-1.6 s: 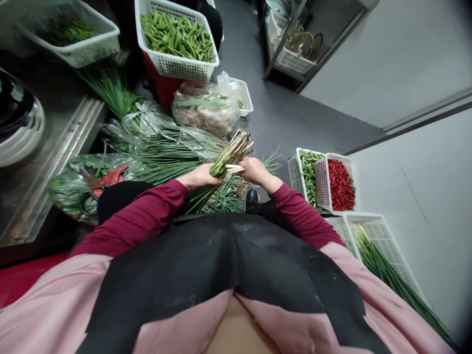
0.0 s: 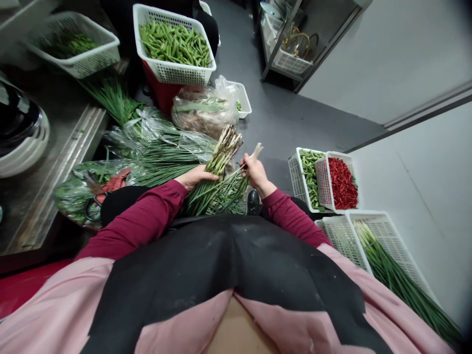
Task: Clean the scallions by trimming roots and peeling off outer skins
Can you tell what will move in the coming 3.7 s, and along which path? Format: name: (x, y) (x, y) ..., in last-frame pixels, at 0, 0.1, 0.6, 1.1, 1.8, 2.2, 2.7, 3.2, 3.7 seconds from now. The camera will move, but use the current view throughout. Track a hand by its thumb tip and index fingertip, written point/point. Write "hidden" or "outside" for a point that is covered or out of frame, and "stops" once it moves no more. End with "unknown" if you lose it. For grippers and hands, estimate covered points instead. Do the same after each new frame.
bunch of peeled scallions with white ends: (246, 168) (258, 168) (241, 176) (240, 177) (242, 179) (252, 174) (248, 173) (244, 171) (244, 171)
right hand: (246, 151)/(243, 162) (257, 147)/(252, 155) (227, 164)/(236, 168) (227, 169)/(231, 173) (227, 172)/(230, 176) (246, 161)/(249, 163) unknown

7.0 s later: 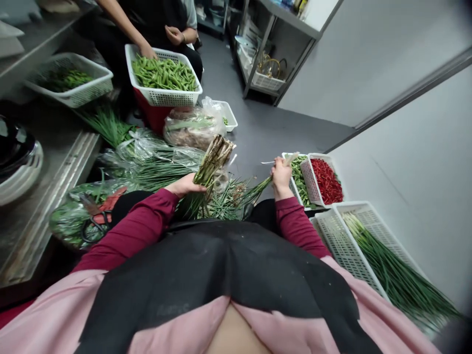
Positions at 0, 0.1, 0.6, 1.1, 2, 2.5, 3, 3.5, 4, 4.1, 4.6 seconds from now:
bunch of unpeeled scallions with brown ends: (204, 176) (203, 177) (211, 177) (219, 180) (214, 179) (210, 181) (210, 178) (208, 176) (208, 176) (209, 176) (212, 180)
bunch of peeled scallions with white ends: (271, 178) (275, 179) (241, 182) (240, 182) (247, 184) (247, 183) (248, 182) (277, 174) (236, 190) stops
left hand: (207, 191)/(205, 185) (208, 190)/(205, 185) (216, 191)/(216, 186) (221, 193)/(224, 188) (216, 192)/(219, 188) (213, 194)/(215, 190) (214, 190)/(214, 187) (211, 188)/(216, 186) (211, 187)/(214, 183) (213, 188)/(215, 184) (216, 193)/(220, 187)

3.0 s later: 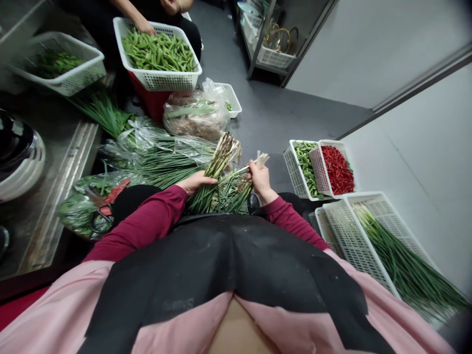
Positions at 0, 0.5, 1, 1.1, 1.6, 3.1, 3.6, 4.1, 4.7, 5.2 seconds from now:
bunch of peeled scallions with white ends: (253, 174) (286, 166) (240, 183) (240, 182) (240, 183) (262, 173) (288, 167) (247, 176) (236, 179) (258, 170)
right hand: (248, 159)/(248, 165) (277, 150)/(274, 151) (228, 175)/(233, 176) (229, 176)/(235, 177) (229, 176)/(228, 174) (257, 161)/(259, 159) (284, 149)/(287, 150) (235, 165)/(235, 165) (222, 169)/(228, 171) (254, 155)/(256, 158)

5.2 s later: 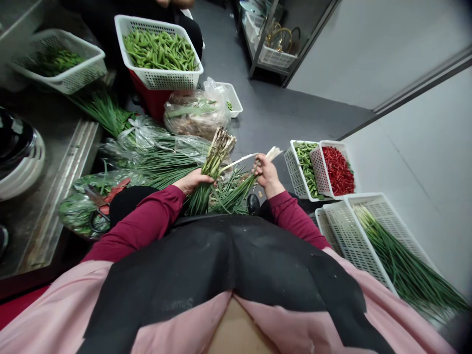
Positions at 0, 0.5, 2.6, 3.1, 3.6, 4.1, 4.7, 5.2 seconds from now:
bunch of peeled scallions with white ends: (259, 171) hidden (282, 166) (251, 181) (256, 170) (242, 179) (238, 181) (283, 167)
left hand: (214, 182)/(215, 182) (210, 179)/(211, 178) (212, 183)/(215, 180) (211, 180)/(215, 179) (213, 181)/(220, 179) (215, 179)/(221, 175) (218, 186)/(225, 177) (211, 183)/(212, 178)

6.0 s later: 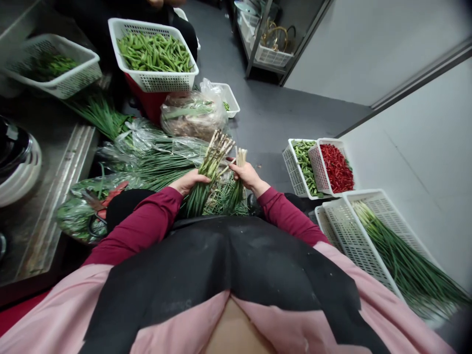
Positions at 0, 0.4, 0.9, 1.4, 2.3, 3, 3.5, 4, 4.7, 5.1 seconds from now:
bunch of unpeeled scallions with brown ends: (206, 169) (211, 170) (207, 172) (208, 169) (202, 169) (206, 169) (205, 171) (197, 166) (206, 170) (211, 172)
bunch of peeled scallions with white ends: (239, 173) (237, 180) (262, 171) (237, 183) (263, 171) (235, 175) (254, 171) (250, 183) (240, 182) (233, 182)
left hand: (209, 182)/(213, 176) (215, 183)/(219, 179) (212, 185)/(213, 183) (214, 182)/(218, 177) (210, 182)/(207, 182) (212, 183)/(212, 180) (211, 183)/(207, 183) (205, 177)/(202, 178) (214, 183)/(216, 180) (216, 185)/(220, 181)
right hand: (229, 166)/(229, 166) (221, 173)/(224, 176) (251, 161)/(251, 164) (226, 177)/(230, 178) (257, 157)/(259, 160) (225, 178)/(226, 178) (242, 162)/(242, 165) (238, 184)/(238, 181) unknown

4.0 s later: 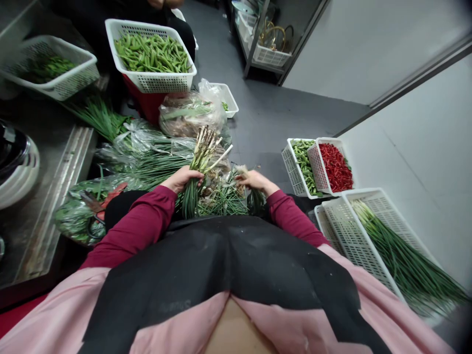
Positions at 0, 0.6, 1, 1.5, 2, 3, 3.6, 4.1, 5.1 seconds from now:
bunch of unpeeled scallions with brown ends: (197, 166) (207, 170) (211, 171) (212, 172) (207, 174) (204, 173) (205, 173) (209, 176) (195, 164)
bunch of peeled scallions with white ends: (251, 183) (241, 182) (233, 181) (235, 183) (266, 170) (254, 174) (255, 174) (252, 176) hidden
left hand: (205, 177)/(202, 178) (214, 183)/(217, 180) (216, 185)/(220, 181) (220, 186)/(221, 179) (213, 186)/(212, 182) (209, 187)/(210, 183) (210, 188)/(211, 184) (213, 190)/(214, 184) (205, 175)/(202, 177)

